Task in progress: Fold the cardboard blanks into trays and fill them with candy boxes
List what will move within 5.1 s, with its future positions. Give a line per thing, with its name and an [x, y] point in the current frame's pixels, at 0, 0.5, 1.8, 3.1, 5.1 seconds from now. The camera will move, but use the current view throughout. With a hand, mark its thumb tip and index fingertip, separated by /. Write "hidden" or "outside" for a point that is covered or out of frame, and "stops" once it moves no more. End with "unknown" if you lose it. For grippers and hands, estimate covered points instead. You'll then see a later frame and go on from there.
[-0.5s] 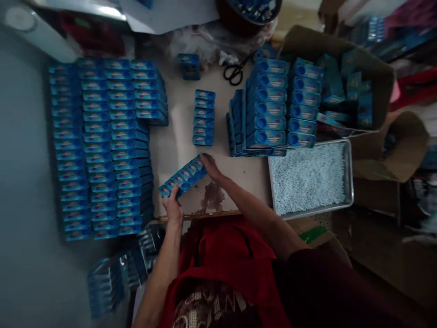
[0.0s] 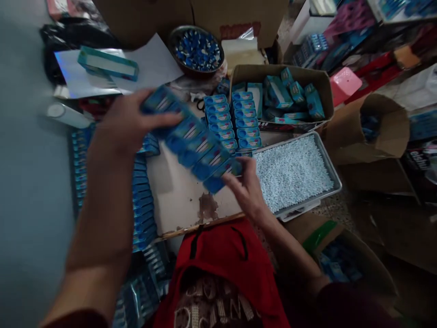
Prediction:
filled tray of blue candy boxes: [191, 139] [253, 99] stops
filled tray of blue candy boxes: [185, 145] [185, 145] [176, 178] [217, 111] [217, 111]
left hand: [183, 124]/[170, 105] [260, 77]/[244, 80] [174, 189]/[167, 182] [266, 183]/[264, 183] [215, 223]/[216, 226]
right hand: [222, 175]/[232, 162] [282, 126]/[270, 137] [189, 160]/[193, 166] [311, 102]/[315, 96] [212, 167]/[210, 162]

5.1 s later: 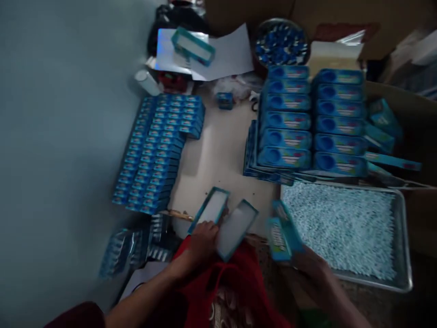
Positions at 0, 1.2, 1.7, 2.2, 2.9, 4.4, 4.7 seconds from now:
teal cardboard tray: [210, 210] [185, 184] stops
teal cardboard tray: [236, 229] [218, 199] [224, 200] [227, 204] [220, 190] [208, 185] [208, 185]
teal cardboard tray: [279, 240] [217, 174] [217, 174] [217, 174] [217, 174] [203, 161] [206, 162]
teal cardboard tray: [288, 226] [225, 126] stops
bunch of blue candy boxes: hidden [189, 122] [189, 122] [189, 122] [195, 156] [214, 173] [214, 173]
bunch of blue candy boxes: hidden [193, 105] [193, 105] [193, 105] [193, 105] [208, 142] [208, 144]
left hand: [218, 231]/[217, 235] [194, 189]/[196, 184] [222, 229]/[225, 210] [216, 225]/[222, 216] [213, 206]/[218, 202] [197, 170]/[201, 172] [202, 174]/[203, 177]
right hand: [242, 177]/[243, 171] [201, 130]/[205, 119] [186, 135]/[187, 117] [185, 135]/[184, 120] [192, 166]/[193, 140] [208, 148]/[214, 125] [210, 149]/[213, 126]

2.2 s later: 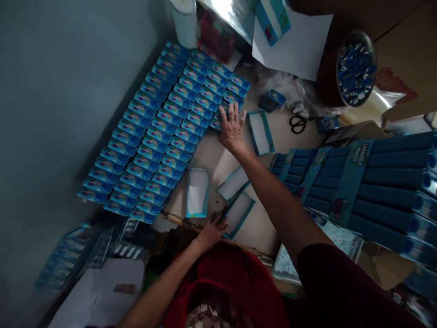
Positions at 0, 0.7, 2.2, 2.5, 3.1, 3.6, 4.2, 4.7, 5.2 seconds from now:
teal cardboard tray: [197, 192] [197, 192] [197, 192] [197, 192] [197, 192] [188, 192] [180, 196] [180, 196] [194, 198]
teal cardboard tray: [236, 215] [231, 198] stops
teal cardboard tray: [234, 183] [234, 183] [225, 164] [226, 165] [223, 163] [231, 153] stops
bunch of blue candy boxes: [227, 111] [236, 168] [242, 185] stops
bunch of blue candy boxes: [237, 90] [237, 90] [247, 149] [241, 149] [230, 141] [237, 140] stops
bunch of blue candy boxes: hidden hidden hidden hidden hidden [147, 208] [154, 200] [182, 207] [196, 183]
left hand: [221, 235]/[229, 227] [222, 215]/[227, 211] [216, 174]/[219, 176] [218, 178]/[218, 181] [222, 176]/[223, 179] [140, 206]/[147, 195] [146, 206]/[152, 197] [181, 223]/[170, 212] [188, 202]/[190, 191]
right hand: [216, 126]/[221, 106] [230, 180]/[244, 148] [243, 156]/[258, 130] [239, 154]/[254, 129] [228, 148]/[236, 123] [173, 198]/[179, 178] [146, 210]/[153, 189] [182, 221]/[198, 191] [197, 191]/[199, 167]

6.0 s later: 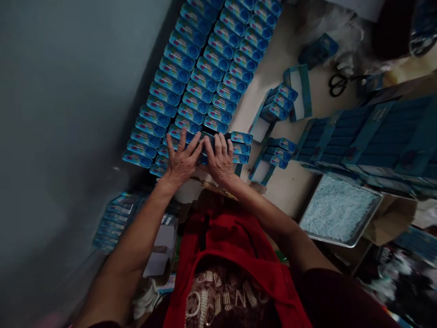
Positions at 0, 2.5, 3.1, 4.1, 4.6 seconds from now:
bunch of blue candy boxes: [210, 146] [318, 86] stops
bunch of blue candy boxes: [219, 115] [219, 115] [219, 114] [271, 123] [265, 121]
left hand: [199, 156]/[206, 142] [266, 153]/[272, 150] [211, 177]/[212, 174] [221, 160]/[216, 161] [216, 160]/[212, 161]
right hand: [198, 161]/[204, 138] [252, 101]/[248, 98] [211, 132]/[219, 102] [268, 138]/[276, 111] [263, 138]/[272, 114]

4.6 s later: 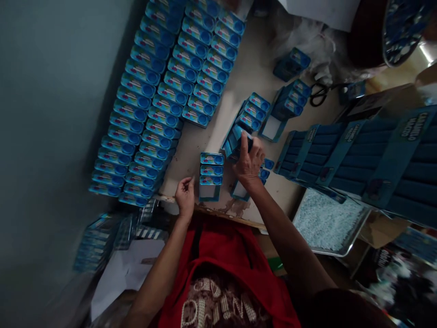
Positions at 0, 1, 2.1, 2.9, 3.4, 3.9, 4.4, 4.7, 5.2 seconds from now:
teal cardboard tray: [210, 183] [210, 183] [210, 183] [210, 183] [210, 183] [209, 193] [212, 186] stops
bunch of blue candy boxes: [237, 141] [234, 137] [245, 140] stops
bunch of blue candy boxes: [200, 107] [200, 107] [200, 107] [200, 110] [198, 117] [209, 201] [213, 197] [211, 192] [212, 195]
left hand: [193, 180]/[190, 179] [194, 184]/[190, 182] [178, 199]/[175, 193] [187, 208]/[188, 200] [191, 201]/[190, 195] [192, 214]/[193, 196] [210, 216]/[202, 197] [202, 195]/[198, 180] [165, 198]/[163, 191]
right hand: [238, 157]/[244, 134] [230, 148]/[241, 121] [235, 150]/[237, 121] [189, 125]/[196, 95] [195, 129]/[201, 92] [210, 212]/[200, 201] [211, 207]/[200, 198] [206, 198]/[197, 185] [209, 84]/[226, 53]

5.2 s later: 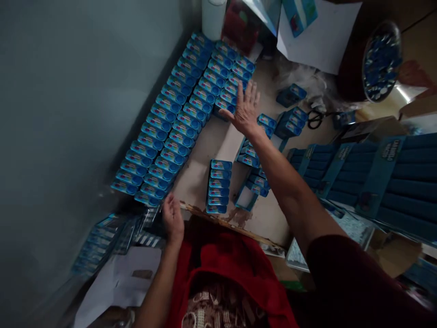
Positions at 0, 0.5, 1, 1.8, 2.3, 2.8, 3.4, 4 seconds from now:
bunch of blue candy boxes: [229, 98] [224, 101] [252, 211] [250, 204] [250, 205] [250, 204] [253, 208] [253, 208]
bunch of blue candy boxes: [241, 72] [241, 72] [241, 72] [241, 72] [241, 72] [241, 72] [241, 72] [251, 76]
left hand: [174, 200]/[172, 194] [209, 219]/[206, 210] [222, 235]/[224, 227] [254, 206]/[253, 195] [250, 197]/[244, 189] [248, 194]/[245, 189] [236, 173]/[232, 167] [234, 199]/[244, 194]
right hand: [224, 105]/[239, 84] [214, 109]/[223, 84] [245, 228]/[263, 193] [246, 212]/[248, 200] [246, 212]/[249, 197] [241, 218]/[246, 201] [275, 158]/[280, 146] [245, 88]/[267, 52]

